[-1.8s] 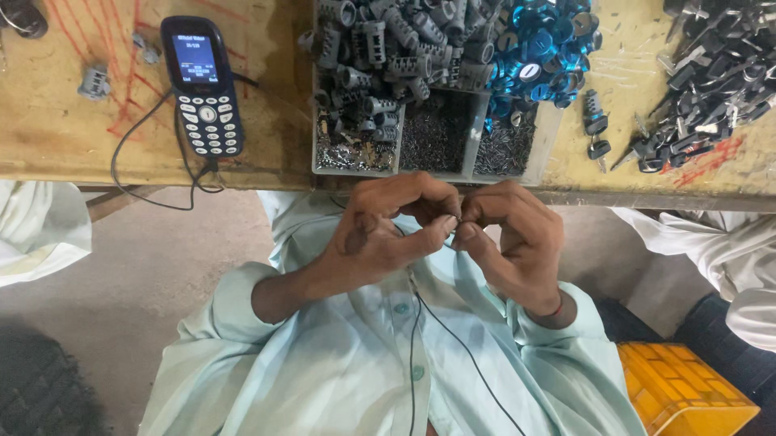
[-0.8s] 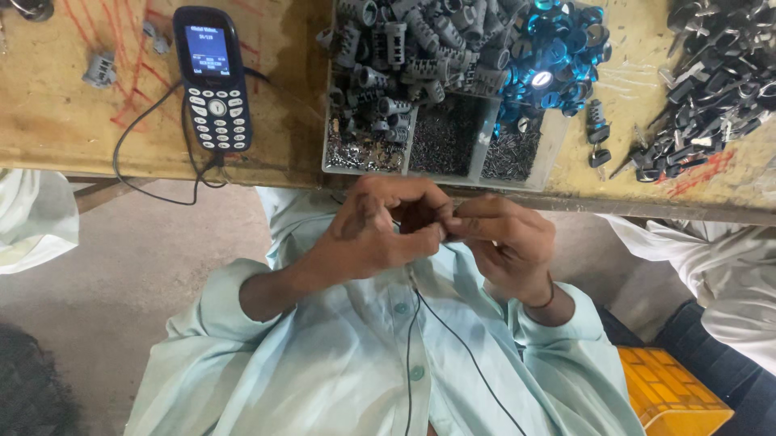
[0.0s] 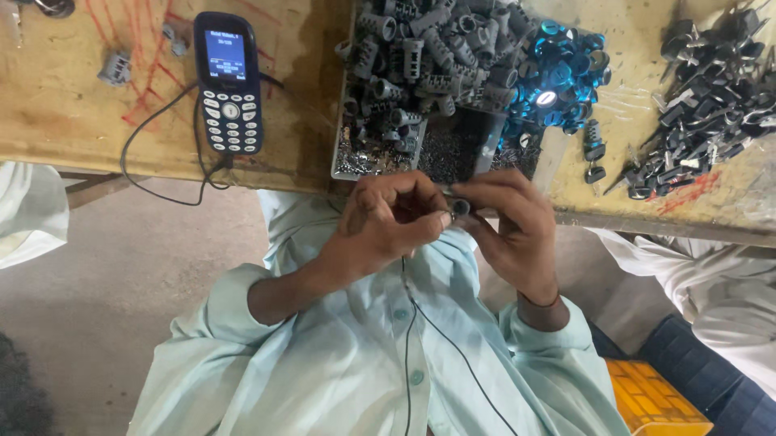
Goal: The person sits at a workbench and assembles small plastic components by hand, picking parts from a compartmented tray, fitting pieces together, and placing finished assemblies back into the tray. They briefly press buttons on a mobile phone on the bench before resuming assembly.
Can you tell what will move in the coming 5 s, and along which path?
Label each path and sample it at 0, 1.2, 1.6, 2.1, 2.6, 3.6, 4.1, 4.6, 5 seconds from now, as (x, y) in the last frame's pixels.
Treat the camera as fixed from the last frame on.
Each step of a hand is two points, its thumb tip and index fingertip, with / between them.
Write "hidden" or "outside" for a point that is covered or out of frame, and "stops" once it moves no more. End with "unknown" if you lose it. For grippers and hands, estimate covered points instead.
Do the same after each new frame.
grey lock cylinder with black keys: (594, 153) (594, 153) (594, 153) (594, 153) (575, 209) (505, 208) (483, 199) (491, 203) hidden
grey plastic lock cylinder: (460, 208) (468, 222) (479, 227) (475, 257) (484, 238) hidden hidden hidden hidden
blue metal cap: hidden (536, 173) (483, 234) (480, 261) (495, 239) (480, 226) hidden hidden hidden
left hand: (446, 218)/(440, 218) (455, 241)/(471, 230) (461, 247)/(468, 241) (473, 267)/(492, 241) (481, 246)/(499, 223) (460, 228)/(477, 205) (472, 239)/(477, 211) (477, 260)/(476, 230) (430, 284)/(426, 274)
right hand: (459, 215)/(465, 190) (537, 183)/(537, 174) (492, 238)/(484, 220) (500, 247)/(507, 204) (586, 221)/(619, 199) (502, 231)/(550, 237) (486, 231)/(528, 225) (460, 264)/(512, 230) (561, 258)/(583, 207)

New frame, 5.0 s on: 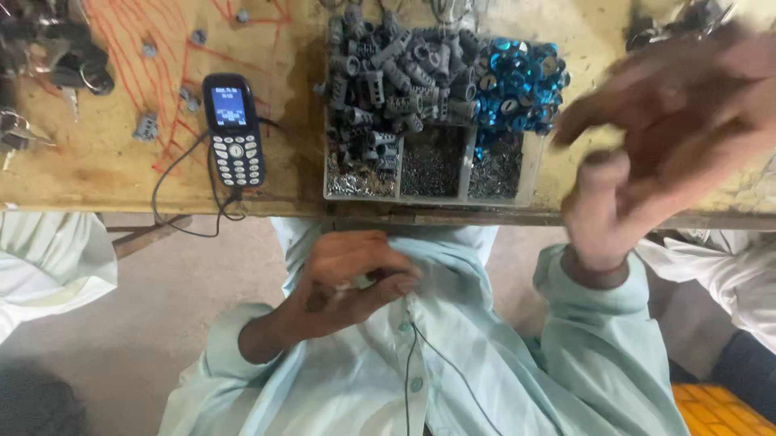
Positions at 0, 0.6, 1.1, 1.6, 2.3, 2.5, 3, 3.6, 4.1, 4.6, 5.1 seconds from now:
grey plastic lock cylinder: hidden hidden hidden hidden hidden hidden hidden hidden (463, 183) (457, 225) (451, 230)
left hand: (413, 283)/(409, 274) (344, 202)/(347, 181) (332, 206)/(347, 187) (424, 204)/(427, 191) (433, 207)/(434, 194) (434, 209)/(433, 200) (454, 220)/(456, 211) (444, 234)/(443, 220) (434, 260)/(443, 255) (422, 254)/(432, 245) (432, 237)/(431, 236)
right hand: (518, 240)/(528, 191) (450, 186)/(451, 174) (444, 183)/(445, 171) (460, 180)/(455, 181) (458, 198)/(456, 190) (489, 188)/(496, 181) (470, 228)/(476, 216) (463, 238)/(471, 225) (458, 185)/(463, 165) (455, 225)/(453, 198) (459, 221)/(453, 215)

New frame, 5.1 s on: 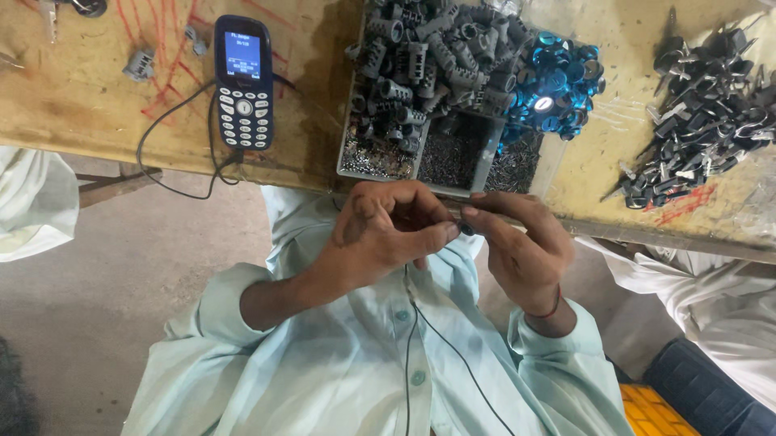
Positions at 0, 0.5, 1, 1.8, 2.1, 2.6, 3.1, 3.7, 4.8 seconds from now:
grey plastic lock cylinder: (467, 225) (469, 242) (452, 230) (459, 219) (462, 215) hidden hidden hidden (444, 180)
blue metal cap: hidden hidden hidden (530, 179) (484, 227) (478, 246) (467, 254) (453, 265) (452, 184)
left hand: (452, 230)/(446, 229) (457, 245)/(446, 245) (450, 246)/(454, 226) (444, 224)/(452, 210) (442, 235)/(458, 221) (452, 256)/(456, 256) (484, 314)/(517, 334) (445, 265)/(456, 260) (449, 193)/(457, 169)
right hand: (475, 216)/(473, 210) (475, 233)/(477, 226) (493, 202)/(499, 188) (533, 189)/(538, 172) (493, 235)/(495, 213) (487, 246)/(483, 230) (501, 313)/(522, 257) (412, 177)/(414, 155) (575, 164)/(552, 165)

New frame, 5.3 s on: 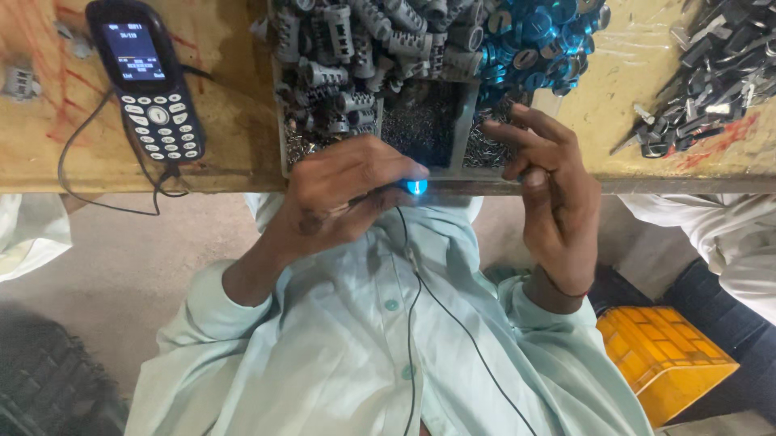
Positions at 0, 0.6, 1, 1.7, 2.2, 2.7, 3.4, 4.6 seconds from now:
grey plastic lock cylinder: hidden hidden hidden hidden (429, 169) (430, 183) hidden (598, 92)
blue metal cap: (417, 187) (421, 190) (432, 184) (437, 175) (441, 169) (443, 184) (450, 217) (597, 107)
blue metal cap: (527, 143) (503, 153) hidden hidden hidden hidden hidden hidden
left hand: (414, 197)/(419, 171) (417, 203)/(422, 176) (415, 191)/(435, 163) (422, 219)/(447, 196) (433, 179)/(442, 160) (435, 192)/(441, 175) (435, 231)/(451, 209) (330, 169)/(321, 168)
right hand: (537, 168)/(520, 170) (516, 153)/(524, 116) (642, 113)/(646, 101) (451, 220)/(463, 192) unknown

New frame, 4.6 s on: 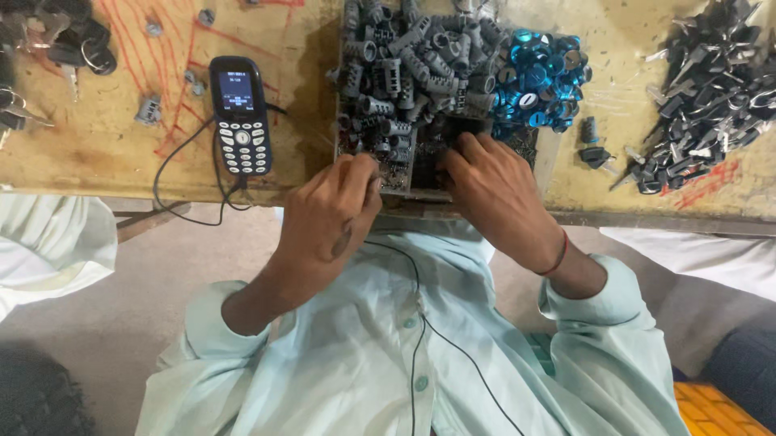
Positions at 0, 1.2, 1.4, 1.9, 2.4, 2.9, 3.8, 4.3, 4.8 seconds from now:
left hand: (372, 183)/(366, 180) (450, 208)/(464, 185) (452, 204)/(461, 184) (445, 191)/(446, 181) (434, 185)/(441, 179) (439, 189)/(445, 183) (446, 204)/(448, 196) (455, 223)/(462, 217) (456, 224)/(460, 212)
right hand: (450, 182)/(454, 169) (475, 200)/(465, 194) (479, 201)/(461, 202) (463, 185)/(468, 170) (459, 191)/(459, 182) (475, 187)/(478, 170) (522, 171)/(527, 165) (474, 237)/(482, 225) (471, 232)/(479, 223)

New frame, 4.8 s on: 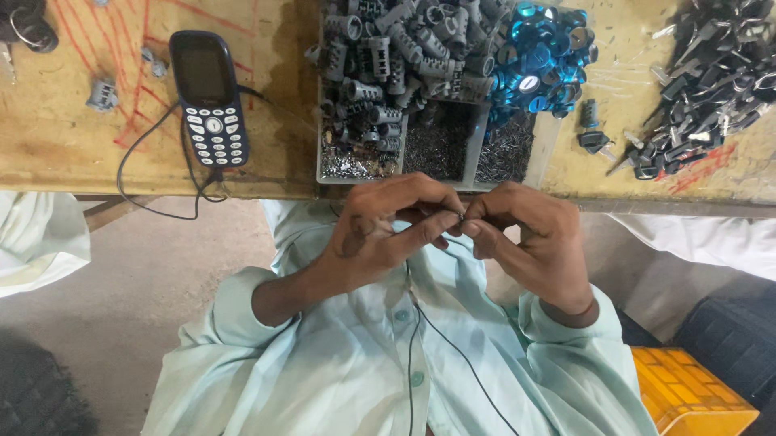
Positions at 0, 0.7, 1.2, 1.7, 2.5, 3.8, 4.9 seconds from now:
grey plastic lock cylinder: (589, 110) (589, 110) (589, 110) (589, 110) (589, 110) (589, 110) (627, 130)
blue metal cap: (590, 124) (590, 124) (590, 124) (590, 124) (590, 124) (590, 124) (638, 133)
black-headed keys on a ring: (595, 143) (595, 143) (595, 143) (595, 143) (595, 143) (595, 143) (631, 159)
grey plastic lock cylinder: hidden hidden (466, 188) (462, 189) (446, 203) (469, 209) (466, 219)
left hand: (450, 221)/(454, 208) (431, 221)/(438, 216) (436, 209)/(444, 204) (433, 207)/(437, 206) (436, 206)/(423, 206) (441, 229)/(463, 215) (477, 232)/(482, 204)
right hand: (465, 226)/(473, 216) (442, 138)/(450, 126) (457, 204)/(465, 172) (457, 194)/(458, 170) (459, 196)/(454, 187) (500, 220)/(491, 203) (629, 152)/(648, 135)

